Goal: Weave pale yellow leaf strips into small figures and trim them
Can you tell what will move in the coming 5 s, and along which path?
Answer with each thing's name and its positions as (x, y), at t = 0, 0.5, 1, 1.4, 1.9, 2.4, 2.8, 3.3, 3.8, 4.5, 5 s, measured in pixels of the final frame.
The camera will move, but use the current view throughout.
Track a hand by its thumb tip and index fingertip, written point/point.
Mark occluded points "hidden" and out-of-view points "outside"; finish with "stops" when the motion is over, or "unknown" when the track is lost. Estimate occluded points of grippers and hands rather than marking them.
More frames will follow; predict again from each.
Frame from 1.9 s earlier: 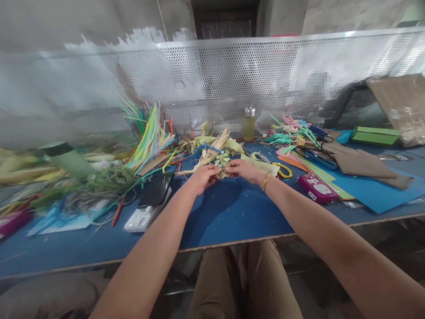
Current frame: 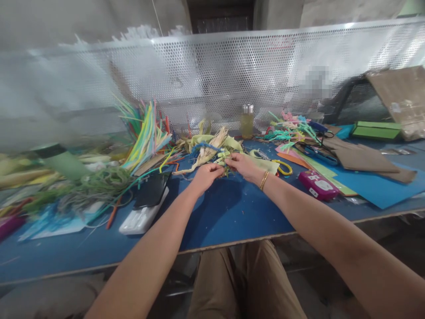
pale green woven leaf figure: (222, 161) (221, 163) (222, 163) (222, 162) (224, 162) (222, 162) (221, 164) (221, 164) (222, 168) (218, 169) (219, 169)
left hand: (226, 169)/(224, 175) (223, 170)/(221, 175) (222, 169)/(220, 173) (224, 170)/(222, 168) (223, 170)/(222, 169) (220, 169)/(222, 169) (223, 168)/(221, 167) (224, 169)/(220, 171) (225, 175)/(221, 177) (219, 162)/(216, 167) (218, 165)/(215, 168)
right hand: (222, 161)/(227, 163) (222, 171)/(225, 166) (224, 171)/(226, 165) (222, 170)/(226, 165) (222, 170)/(227, 168) (223, 172)/(224, 166) (222, 173)/(225, 163) (223, 171)/(225, 164) (221, 162)/(229, 166) (221, 163)/(225, 167) (222, 165)/(226, 167)

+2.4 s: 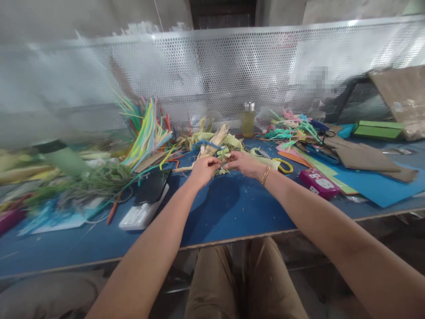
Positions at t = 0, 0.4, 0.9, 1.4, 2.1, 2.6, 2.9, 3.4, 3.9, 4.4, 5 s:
pale green woven leaf figure: (223, 159) (222, 161) (222, 161) (223, 165) (219, 165) (219, 166) (221, 166) (221, 167) (241, 140) (240, 141) (239, 145)
left hand: (221, 166)/(222, 166) (223, 165)/(222, 164) (225, 165)/(221, 168) (226, 171)/(222, 174) (219, 159)/(217, 163) (219, 162)/(216, 165) (223, 161)/(220, 162) (221, 159)/(218, 161) (202, 154)/(202, 154) (211, 159)/(213, 161) (227, 167)/(227, 166)
right hand: (224, 169)/(225, 163) (223, 169)/(226, 160) (223, 168)/(226, 161) (222, 158)/(229, 163) (222, 159)/(226, 163) (223, 162)/(227, 164) (224, 160)/(226, 162) (218, 168)/(223, 169) (240, 141)/(242, 142) (240, 144)/(241, 148) (238, 151)/(241, 151)

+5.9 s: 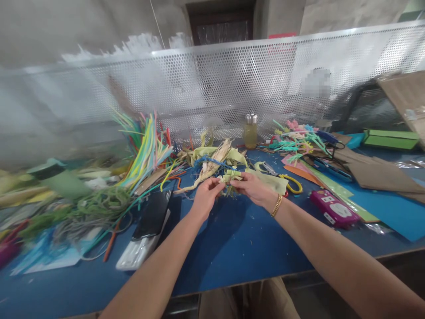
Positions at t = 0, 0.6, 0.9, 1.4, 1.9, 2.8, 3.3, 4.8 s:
small spiky woven leaf figure with a tail: hidden (225, 192) (227, 193) (232, 205) stops
small pale yellow woven leaf figure: (220, 182) hidden hidden hidden (222, 184) (206, 169) (218, 187) (217, 182)
left hand: (227, 183)/(223, 182) (227, 185)/(224, 185) (220, 182)/(217, 179) (219, 188)/(215, 190) (222, 184)/(220, 184) (208, 177)/(207, 173) (223, 183)/(220, 182) (219, 186)/(216, 181)
right hand: (230, 183)/(231, 180) (229, 182)/(233, 179) (230, 180)/(236, 178) (232, 183)/(239, 183) (228, 180)/(235, 179) (241, 167)/(249, 169) (233, 175)/(236, 176) (233, 180)/(232, 179)

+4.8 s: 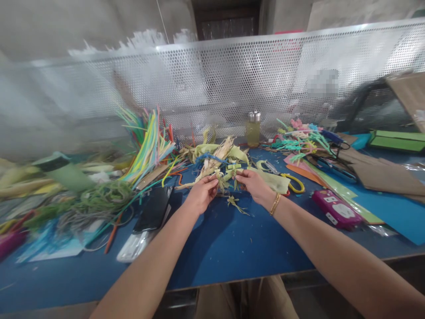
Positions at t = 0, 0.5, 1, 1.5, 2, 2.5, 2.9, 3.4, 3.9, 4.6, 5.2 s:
right hand: (234, 177)/(234, 176) (234, 178)/(234, 176) (233, 179)/(233, 177) (232, 180)/(233, 177) (227, 185)/(228, 181) (230, 179)/(233, 180) (236, 173)/(239, 174) (234, 173)/(238, 178) (230, 179)/(233, 177) (230, 179)/(234, 176) (224, 187)/(226, 179)

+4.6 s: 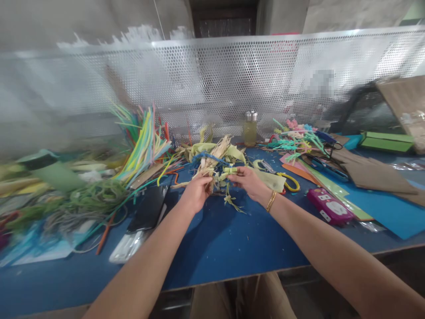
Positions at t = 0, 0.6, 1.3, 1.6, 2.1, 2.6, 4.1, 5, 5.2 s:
left hand: (214, 180)/(210, 174) (222, 180)/(214, 179) (200, 166)/(210, 168) (197, 167)/(210, 167) (196, 167)/(209, 167) (197, 167)/(209, 167) (225, 183)/(221, 178) (212, 170)/(217, 176) (206, 167)/(217, 174)
right hand: (227, 177)/(231, 175) (221, 185)/(223, 178) (225, 179)/(229, 180) (226, 181)/(228, 181) (226, 183)/(228, 182) (225, 183)/(227, 182) (225, 188)/(226, 183) (227, 175)/(232, 179) (231, 172)/(234, 176)

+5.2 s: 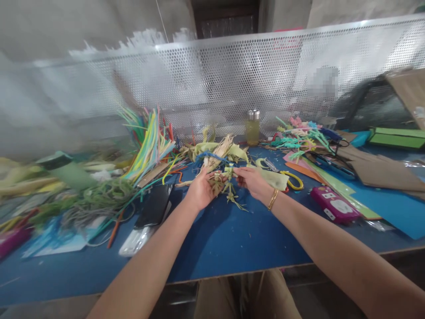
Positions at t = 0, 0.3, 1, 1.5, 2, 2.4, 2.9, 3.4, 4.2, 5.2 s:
small pale yellow woven leaf figure: (217, 183) (216, 180) (211, 171) (214, 172) (216, 175) (215, 174) (217, 177) (215, 180) hidden hidden
left hand: (208, 165)/(220, 172) (208, 166)/(219, 169) (214, 168)/(215, 164) (217, 171)/(217, 165) (218, 174)/(216, 167) (219, 175)/(215, 166) (222, 176)/(217, 169) (223, 178)/(217, 172) (172, 152)/(166, 152) (209, 169)/(215, 167)
right hand: (233, 170)/(236, 174) (236, 167)/(239, 169) (240, 164)/(243, 167) (239, 164)/(242, 167) (239, 164)/(242, 167) (239, 164)/(243, 168) (231, 173)/(233, 172) (229, 172)/(230, 173) (232, 171)/(232, 174) (263, 166)/(267, 162)

